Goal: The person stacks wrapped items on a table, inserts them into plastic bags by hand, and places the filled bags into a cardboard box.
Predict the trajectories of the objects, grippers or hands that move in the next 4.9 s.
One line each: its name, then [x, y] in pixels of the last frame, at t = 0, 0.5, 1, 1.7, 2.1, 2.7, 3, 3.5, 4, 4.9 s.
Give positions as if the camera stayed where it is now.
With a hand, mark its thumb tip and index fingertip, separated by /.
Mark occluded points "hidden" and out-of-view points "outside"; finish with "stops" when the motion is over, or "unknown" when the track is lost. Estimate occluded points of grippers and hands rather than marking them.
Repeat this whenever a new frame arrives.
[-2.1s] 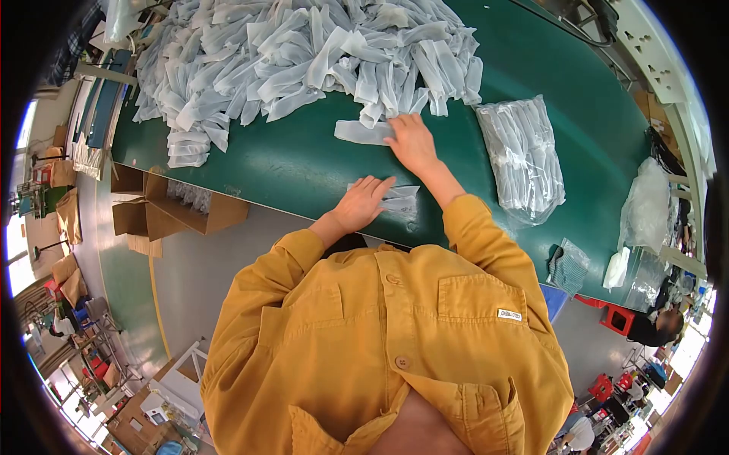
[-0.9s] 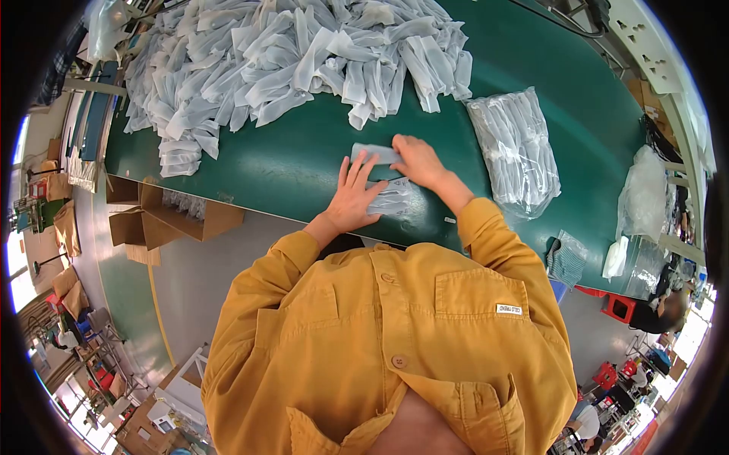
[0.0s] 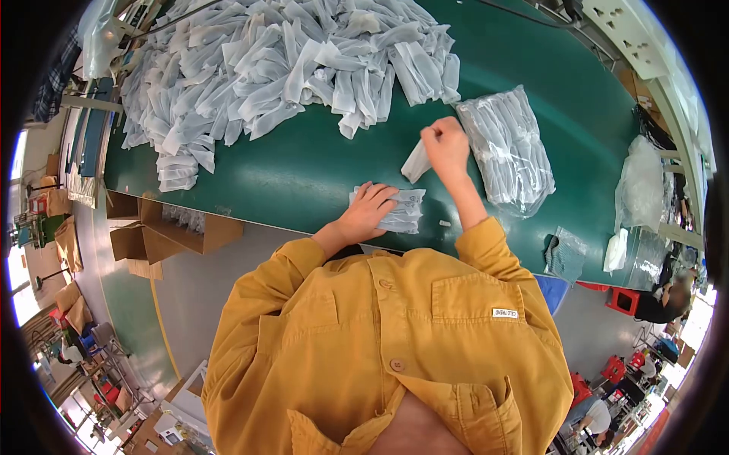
stack of white wrapped items: [394, 210] [396, 215] [397, 208] [401, 197] [480, 243] [525, 209] [514, 187] hidden hidden hidden
white wrapped item: [418, 160] [378, 159] [396, 186] hidden hidden hidden hidden hidden hidden hidden
clear bag packed with wrapped items: [507, 149] [507, 149] [507, 149] [507, 149] [507, 149] [517, 147] [512, 146] [507, 151] [497, 147] [492, 143]
left hand: [382, 229]/[396, 204] [386, 232]/[401, 195] [386, 225]/[399, 195] [390, 208]/[404, 172] [477, 232]/[493, 201] [519, 199]/[522, 197] [521, 212]/[521, 211] [500, 215]/[499, 214] [517, 186]/[527, 166] [517, 210]/[525, 204]
right hand: [427, 128]/[430, 133] [389, 178]/[398, 164] [411, 195]/[406, 177] [398, 214]/[403, 178] [473, 263]/[498, 239] [519, 228]/[527, 205] [501, 200]/[522, 183] [496, 200]/[518, 183] [516, 201]/[524, 195] [531, 200]/[531, 202]

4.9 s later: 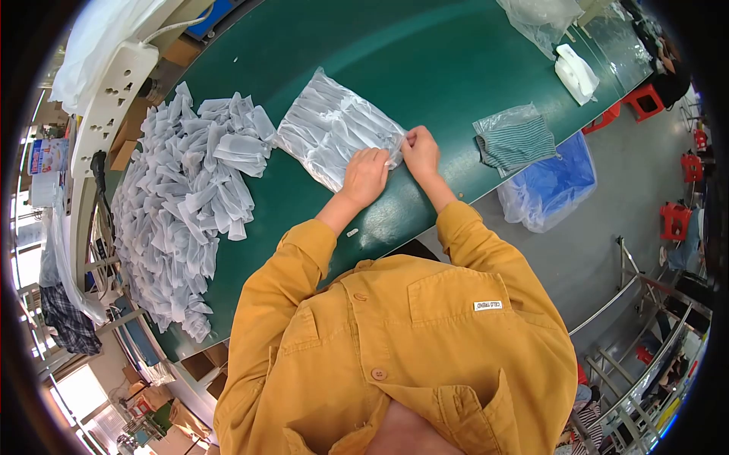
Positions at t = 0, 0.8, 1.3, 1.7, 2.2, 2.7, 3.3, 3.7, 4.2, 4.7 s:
clear bag packed with wrapped items: [338, 131] [339, 129] [337, 131] [339, 134] [340, 141] [336, 139] [332, 136] [329, 139] [319, 145] [216, 386]
left hand: [386, 168]/[386, 158] [395, 151]/[402, 126] [378, 169]/[394, 139] [358, 177]/[369, 143] [323, 210]/[319, 212] [321, 210]/[313, 212] [326, 205]/[331, 201] [319, 210]/[317, 197] [291, 202]/[299, 198] [224, 413]/[224, 417]
right hand: [407, 139]/[410, 138] [408, 148]/[416, 152] [406, 170]/[414, 178] [403, 177]/[412, 185] [351, 213]/[350, 210] [338, 200]/[334, 197] [294, 154]/[281, 127] [361, 187]/[356, 145] [388, 147]/[375, 131] [203, 353]/[206, 360]

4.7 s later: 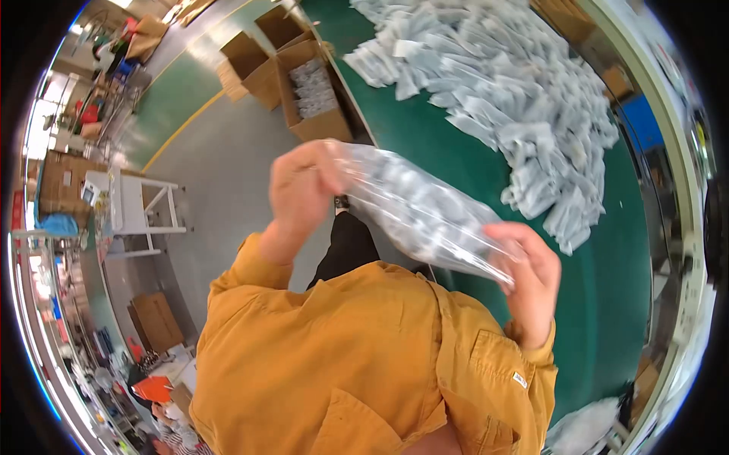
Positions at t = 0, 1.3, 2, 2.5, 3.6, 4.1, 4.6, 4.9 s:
clear bag packed with wrapped items: [421, 213] [304, 102] [309, 103] stops
left hand: [326, 178]/[329, 190] [280, 113]/[285, 113] [285, 121]/[288, 119] [286, 126]/[292, 125] unknown
right hand: [508, 246]/[486, 231] [333, 95]/[329, 97] [334, 97]/[331, 100] [334, 102]/[332, 104] unknown

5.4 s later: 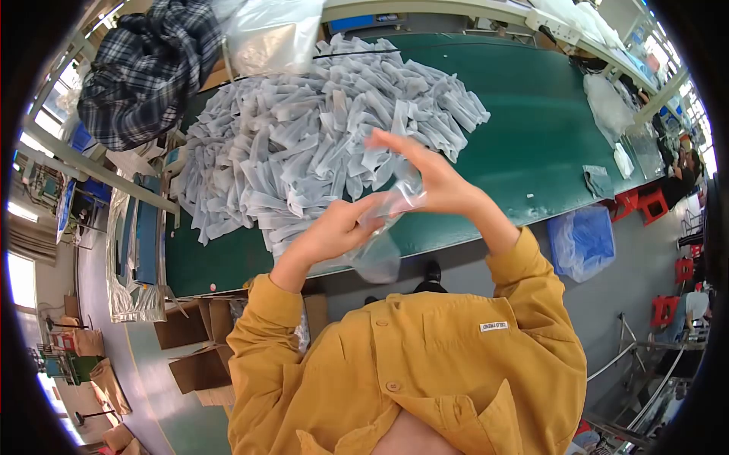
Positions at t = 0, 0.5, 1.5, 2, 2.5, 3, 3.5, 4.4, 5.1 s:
empty clear plastic bag: [382, 227] [424, 178] [525, 144] stops
small stack of white wrapped items: hidden hidden [476, 102] [456, 110] [484, 140] [476, 174] [476, 173] [482, 183] [487, 183]
white wrapped item: hidden hidden hidden hidden [448, 134] [448, 134] [448, 134] [467, 152] [486, 172]
left hand: [377, 220]/[387, 200] [450, 146]/[442, 147] [497, 152]/[496, 138] [465, 159]/[461, 140] [486, 159]/[478, 133] [467, 176]/[468, 165] [472, 187]/[467, 166] [476, 192]/[474, 174] [481, 195]/[478, 170]
right hand: [391, 205]/[378, 150] [459, 137]/[477, 144] [566, 133]/[570, 118] [448, 103]/[449, 100] [489, 135]/[491, 140] [490, 179]/[485, 168] [484, 165]/[485, 161] [488, 165]/[485, 162] [464, 132]/[465, 129]

